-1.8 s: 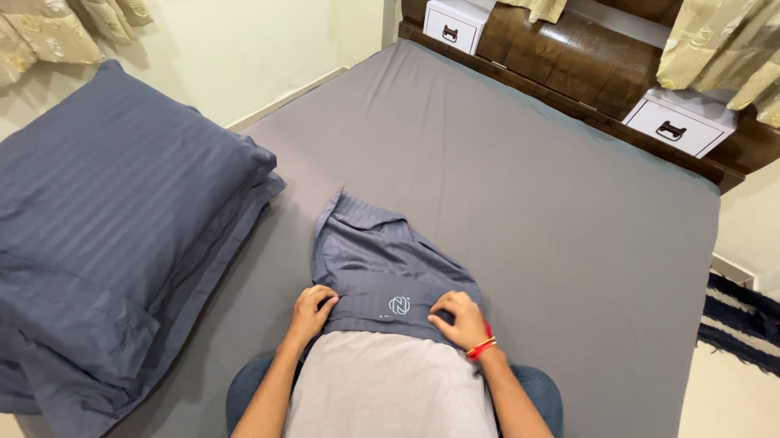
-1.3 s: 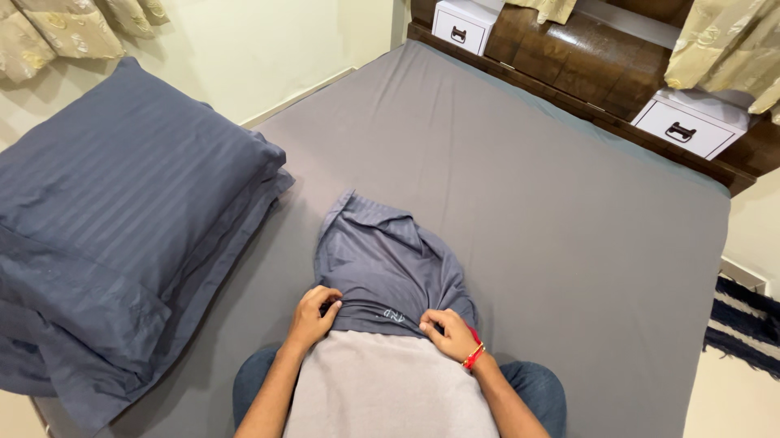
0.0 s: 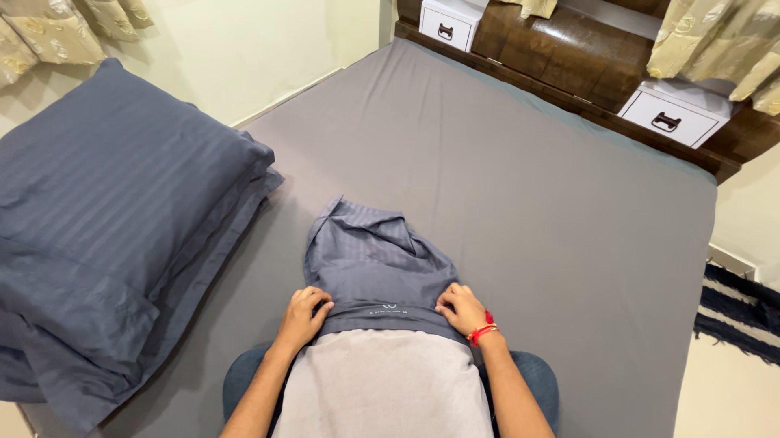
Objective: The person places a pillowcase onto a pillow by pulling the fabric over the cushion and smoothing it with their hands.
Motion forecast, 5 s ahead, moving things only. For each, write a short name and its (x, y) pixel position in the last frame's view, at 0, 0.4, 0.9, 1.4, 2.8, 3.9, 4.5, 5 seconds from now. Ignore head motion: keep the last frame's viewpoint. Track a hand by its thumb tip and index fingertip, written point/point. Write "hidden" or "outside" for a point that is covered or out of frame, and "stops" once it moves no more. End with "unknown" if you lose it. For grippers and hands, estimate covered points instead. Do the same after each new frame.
light grey pillow: (383, 378) (385, 372) (385, 354) (389, 349) (384, 380) (388, 362) (391, 361) (384, 368)
left hand: (331, 303)/(329, 298) (321, 285)/(315, 292) (329, 254)/(327, 261) (319, 250)/(313, 244) (321, 307)/(319, 309) (384, 258)/(379, 250) (384, 260)/(377, 249) (348, 299)/(347, 298)
right hand: (437, 309)/(440, 305) (448, 274)/(456, 269) (416, 240)/(420, 241) (453, 227)/(465, 214) (446, 318)/(447, 316) (452, 300)/(454, 293) (447, 313)/(444, 304) (447, 309)/(448, 309)

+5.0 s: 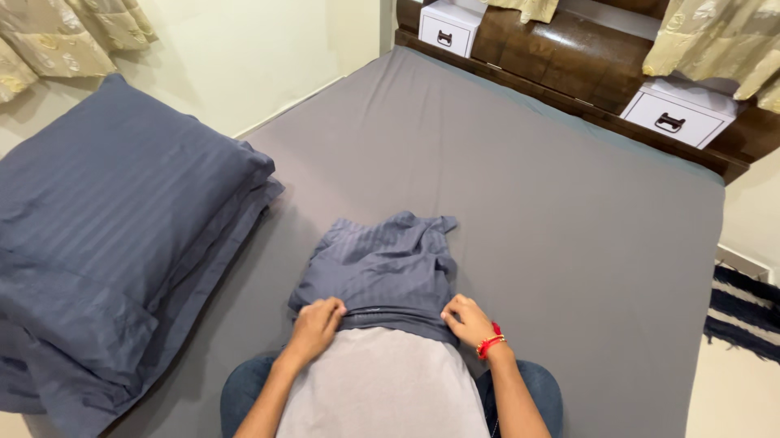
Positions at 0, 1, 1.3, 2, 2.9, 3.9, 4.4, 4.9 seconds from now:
left hand: (344, 308)/(342, 307) (354, 336)/(346, 317) (296, 321)/(293, 311) (285, 341)/(280, 330) (317, 350)/(318, 337) (335, 328)/(334, 326) (312, 319)/(308, 319) (313, 316)/(304, 322)
right hand: (444, 317)/(445, 318) (409, 347)/(406, 338) (456, 329)/(456, 318) (447, 339)/(451, 324) (416, 315)/(417, 312) (418, 311)/(421, 307) (428, 312)/(434, 313) (436, 317)/(439, 317)

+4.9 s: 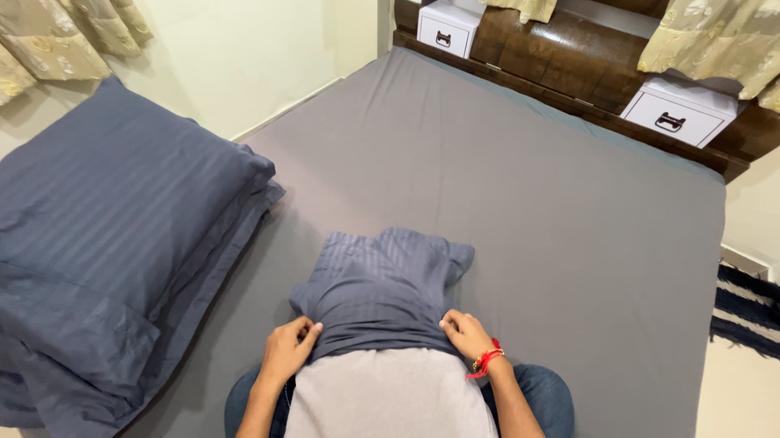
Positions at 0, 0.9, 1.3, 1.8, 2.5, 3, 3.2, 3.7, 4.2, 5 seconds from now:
light grey pillow: (390, 389) (390, 381) (387, 375) (389, 373) (392, 380) (390, 389) (396, 394) (385, 399) (379, 397) (390, 392)
left hand: (320, 325)/(311, 331) (378, 275)/(372, 269) (367, 260)/(361, 255) (368, 261)/(361, 257) (377, 280)/(374, 270) (320, 318)/(318, 312) (321, 335)/(321, 332) (330, 337)/(324, 335) (327, 324)/(326, 319) (309, 331)/(309, 328)
right hand: (443, 323)/(446, 323) (448, 316)/(447, 316) (454, 350)/(448, 346) (443, 307)/(443, 308) (447, 325)/(449, 314) (458, 327)/(459, 325) (458, 320)/(461, 317) (419, 325)/(421, 309) (411, 315)/(415, 315) (449, 339)/(457, 346)

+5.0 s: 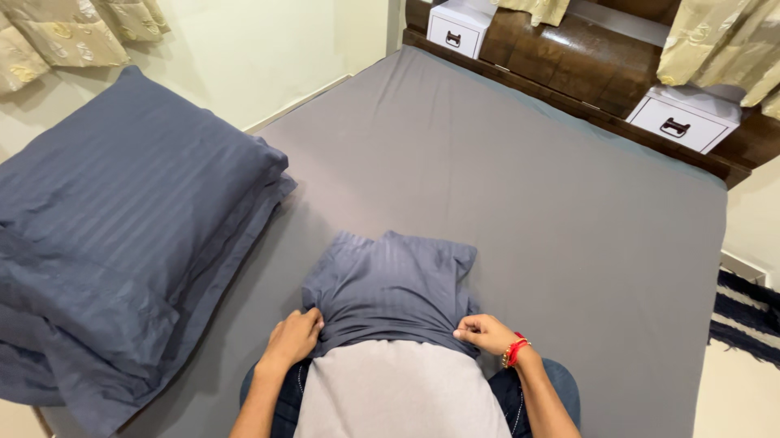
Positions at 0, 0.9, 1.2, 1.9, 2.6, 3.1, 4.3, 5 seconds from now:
light grey pillow: (397, 384) (394, 390) (394, 387) (394, 369) (394, 354) (392, 357) (392, 373) (395, 377)
left hand: (320, 322)/(319, 319) (298, 338)/(295, 333) (326, 312)/(327, 302) (328, 277)/(308, 276) (313, 255)/(307, 245) (356, 293)/(350, 291) (315, 312)/(316, 302) (317, 324)/(317, 314)
right hand: (456, 335)/(463, 342) (467, 337)/(469, 343) (445, 316)/(447, 310) (453, 279)/(471, 276) (454, 252)/(466, 236) (413, 290)/(415, 291) (449, 303)/(451, 302) (466, 320)/(460, 315)

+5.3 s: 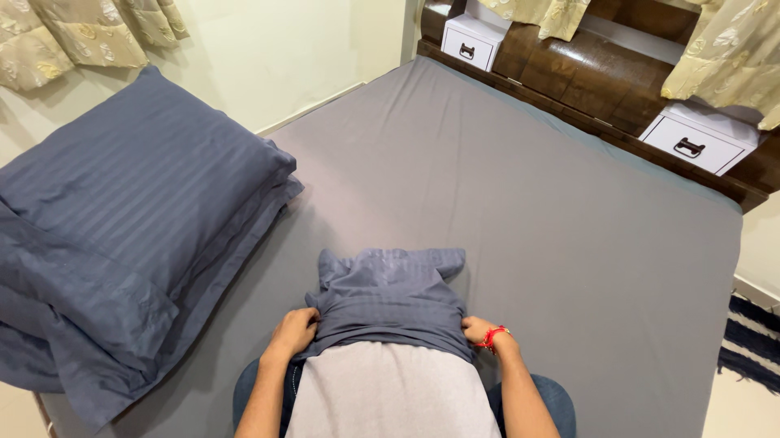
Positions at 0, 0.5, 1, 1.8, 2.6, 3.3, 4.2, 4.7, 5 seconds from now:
blue-grey striped pillowcase: (388, 302) (388, 302) (387, 303) (381, 299) (381, 278) (359, 203) (382, 277) (388, 286) (388, 283)
light grey pillow: (390, 387) (389, 386) (384, 386) (397, 384) (391, 353) (356, 316) (401, 362) (415, 377) (408, 378)
left hand: (314, 325)/(317, 317) (333, 316)/(327, 303) (328, 321)/(326, 317) (445, 322)/(423, 291) (416, 265)/(415, 236) (320, 249)/(316, 229) (351, 342)/(348, 328) (350, 370)/(353, 360) (354, 312)/(346, 298)
right hand: (461, 332)/(452, 329) (442, 321)/(443, 308) (440, 314)/(443, 317) (441, 297)/(454, 294) (454, 285)/(446, 281) (456, 277)/(453, 245) (463, 289)/(455, 293) (436, 310)/(437, 302) (445, 300)/(445, 302)

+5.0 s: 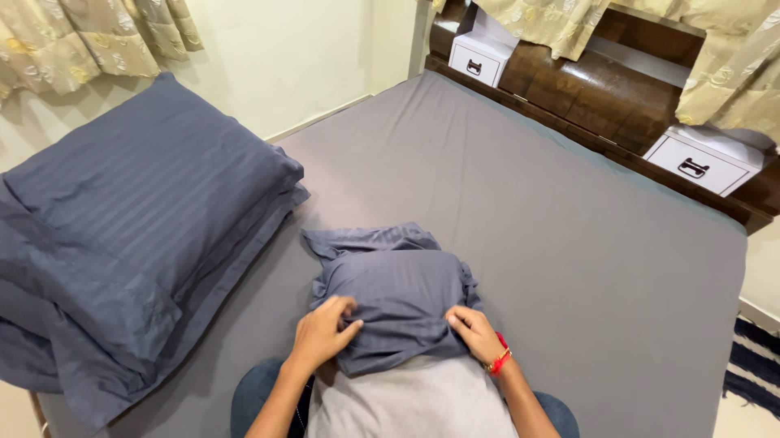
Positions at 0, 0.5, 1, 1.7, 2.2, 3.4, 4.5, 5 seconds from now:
left hand: (358, 327)/(351, 314) (375, 327)/(377, 324) (382, 333)/(380, 334) (374, 306)/(369, 294) (380, 316)/(377, 314) (371, 310)/(362, 295) (369, 323)/(367, 324) (359, 300)/(357, 296)
right hand: (449, 318)/(449, 321) (422, 307)/(424, 300) (418, 298)/(420, 294) (417, 292)/(417, 292) (424, 289)/(424, 290) (445, 300)/(448, 303) (436, 300)/(437, 290) (444, 296)/(445, 296)

